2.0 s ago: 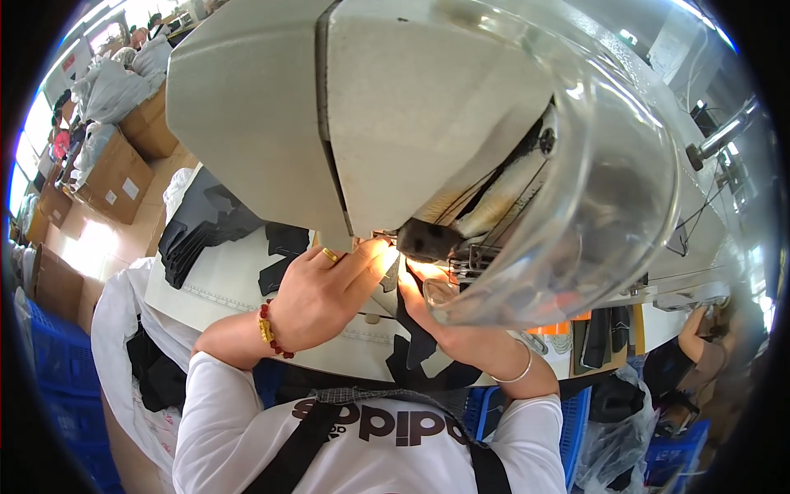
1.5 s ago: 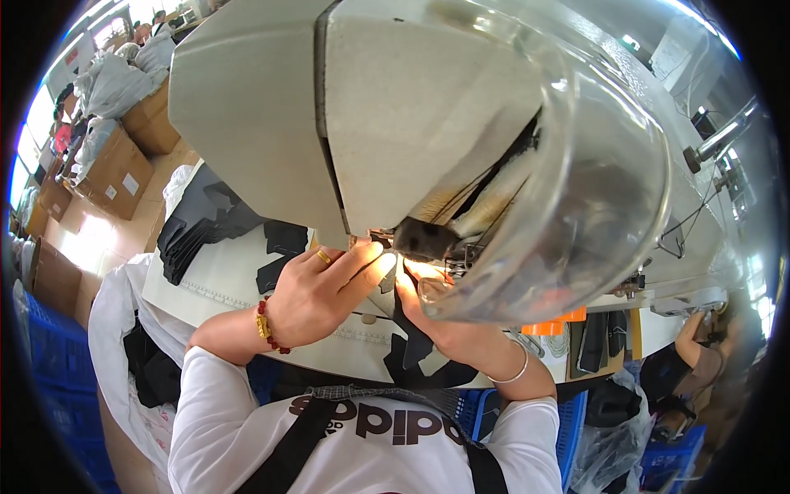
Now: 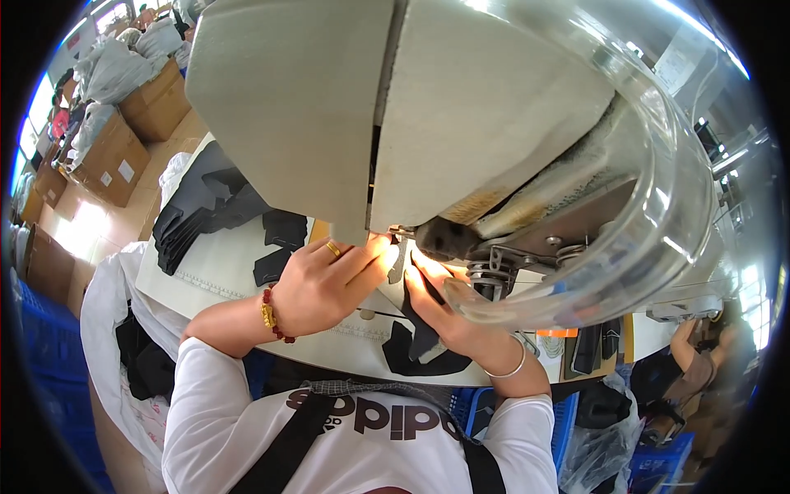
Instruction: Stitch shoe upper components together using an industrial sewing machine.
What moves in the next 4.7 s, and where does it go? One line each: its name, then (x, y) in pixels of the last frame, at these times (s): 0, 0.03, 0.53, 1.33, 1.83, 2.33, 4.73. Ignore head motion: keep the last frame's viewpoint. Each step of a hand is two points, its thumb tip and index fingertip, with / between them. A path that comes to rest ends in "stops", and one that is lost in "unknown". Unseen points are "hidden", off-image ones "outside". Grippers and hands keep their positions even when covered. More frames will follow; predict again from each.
stack of black shoe uppers: (204, 201) (204, 201) (204, 201) (204, 201) (204, 201) (204, 201) (242, 185)
single black shoe upper piece: (420, 336) (419, 336) (420, 332) (420, 353) (425, 337) (432, 325) hidden
left hand: (360, 279)/(378, 256) (361, 279)/(378, 257) (354, 280)/(374, 260) (346, 283)/(363, 276) (363, 256)/(385, 239) (356, 251)/(374, 237) (199, 165)/(188, 188)
right hand: (424, 305)/(407, 278) (423, 306)/(407, 279) (422, 297)/(406, 269) (419, 319)/(407, 316) (426, 298)/(414, 288) (438, 276)/(421, 257) unknown

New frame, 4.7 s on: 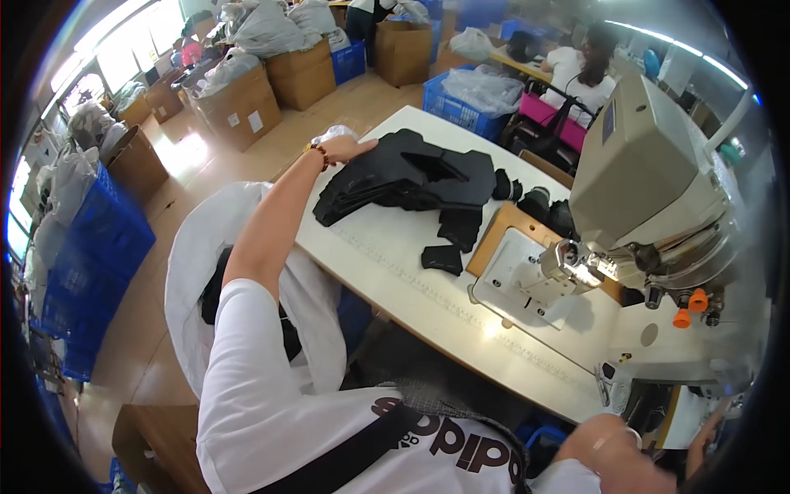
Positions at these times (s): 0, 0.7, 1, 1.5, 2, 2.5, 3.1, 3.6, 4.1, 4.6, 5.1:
stack of black shoe uppers: (407, 177) (397, 174) (396, 180) (344, 197) (353, 259) (378, 286) (353, 266) (513, 297) (512, 306) (505, 300) (472, 300)
left hand: (377, 143)/(350, 159) (357, 147)/(352, 171) (357, 156)/(362, 174) (297, 196)/(314, 204) (317, 283)/(342, 286) (300, 262)/(344, 284) (300, 310)/(314, 262) (458, 333)/(475, 287) (455, 336)/(483, 288) (435, 310)/(465, 261) (409, 272)/(426, 246)

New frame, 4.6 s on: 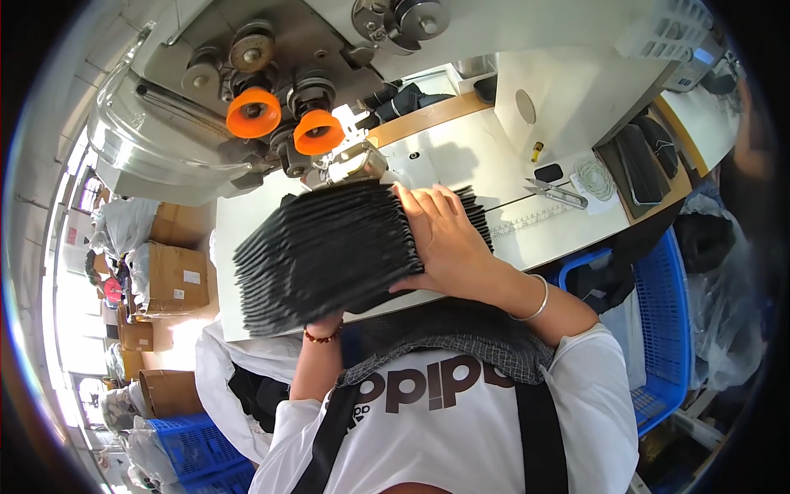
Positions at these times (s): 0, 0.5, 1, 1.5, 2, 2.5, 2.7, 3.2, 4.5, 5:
stack of black shoe uppers: (339, 253) (342, 267) (343, 259) (346, 259) (328, 246) (364, 295) (359, 282) (368, 273) (355, 281) (357, 287)
white rubber band: hidden hidden hidden hidden hidden hidden hidden hidden (591, 167) (627, 127)
left hand: (310, 310)/(309, 246) (303, 286)/(304, 252) unknown
right hand: (395, 286)/(401, 185) (427, 285)/(417, 200) (420, 301)/(416, 202) (405, 287)/(414, 194) (398, 300)/(396, 208) (369, 311)/(388, 266) (359, 289)/(383, 274) (351, 280)/(378, 285) (595, 164)/(600, 163) (627, 134)/(628, 135)

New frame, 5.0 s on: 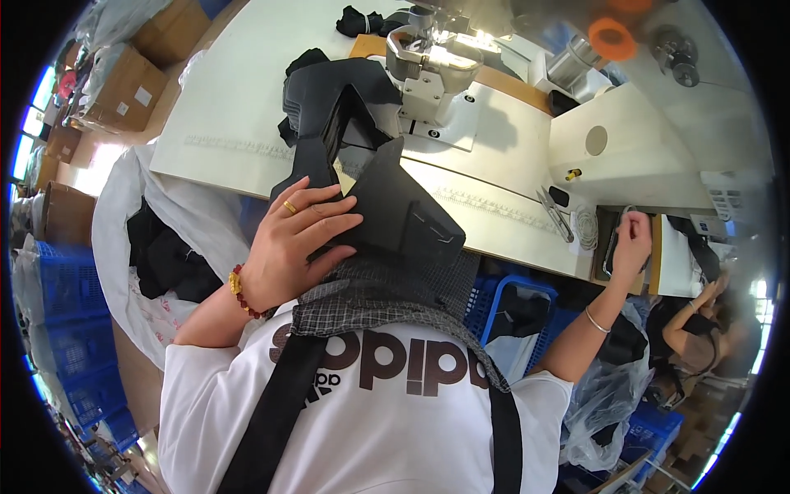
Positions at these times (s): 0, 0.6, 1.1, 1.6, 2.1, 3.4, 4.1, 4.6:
stack of black shoe uppers: (358, 173) (371, 144) (371, 144) (377, 177) (372, 173) (343, 176) (328, 188) (308, 192)
white rubber band: (630, 211) (506, 230) (458, 233) (418, 256) (384, 245) (369, 223) (359, 241) (318, 244)
left hand: (341, 252)/(353, 219) (465, 274)/(516, 193) (354, 145)/(319, 196) (351, 222)/(406, 162) (342, 223)/(407, 161) (329, 272)/(371, 194) (309, 317)/(312, 288) (296, 255)/(332, 248)
right hand: (625, 215)/(625, 217) (510, 233)/(518, 231) (531, 299)/(533, 297) (454, 293)/(463, 286) (441, 241)/(417, 236) (404, 229)/(374, 245) (374, 252)/(367, 254) (319, 267)/(339, 255)

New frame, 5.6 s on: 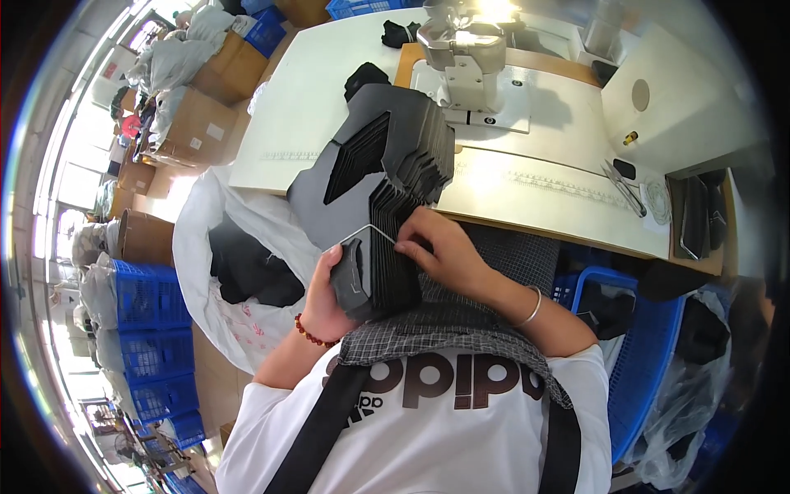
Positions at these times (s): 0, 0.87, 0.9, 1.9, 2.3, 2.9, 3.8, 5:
stack of black shoe uppers: (370, 191) (357, 202) (356, 203) (315, 200) (322, 198) (343, 187) (320, 213) (426, 150)
white rubber band: (370, 227) (353, 202) (353, 203) (332, 217) (330, 209) (342, 157) (318, 242) (469, 204)
left hand: (333, 245)/(373, 242) (313, 243)/(361, 241) (316, 242)/(364, 241) (350, 241)/(386, 237) (342, 239)/(380, 238) (292, 218)/(349, 223) (371, 253)/(399, 247) (315, 196)/(328, 153)
right hand: (398, 246)/(408, 238) (404, 173)/(404, 178) (401, 173)/(401, 178) (381, 147)/(383, 148) (385, 150)/(390, 149) (389, 178)/(394, 169) (390, 247)/(410, 231) (452, 316)/(498, 222)

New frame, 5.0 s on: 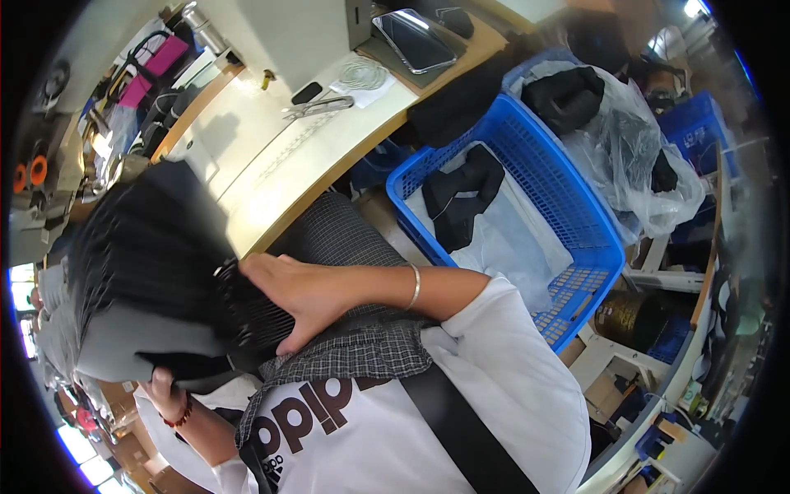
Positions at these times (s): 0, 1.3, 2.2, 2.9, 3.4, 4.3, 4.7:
stack of black shoe uppers: (160, 278) (470, 183) (454, 188) (454, 188) (454, 188) hidden hidden
white rubber band: (225, 269) (452, 183) (449, 190) hidden hidden hidden hidden
large white woven sack of black pieces: (185, 432) (185, 432) (185, 432) (185, 432) (185, 432) (237, 429) (231, 426)
left hand: (155, 367)/(143, 332) (391, 226)/(397, 199) (291, 320)/(295, 280) (289, 337)/(281, 303) (256, 339)/(249, 326) (300, 404)/(277, 406) (252, 429)/(263, 430)
right hand: (288, 351)/(239, 263) (472, 199)/(458, 204) (490, 295)/(515, 264) (500, 291)/(502, 288) (410, 258)/(410, 254) (284, 420)/(259, 433) (270, 375)/(252, 370)

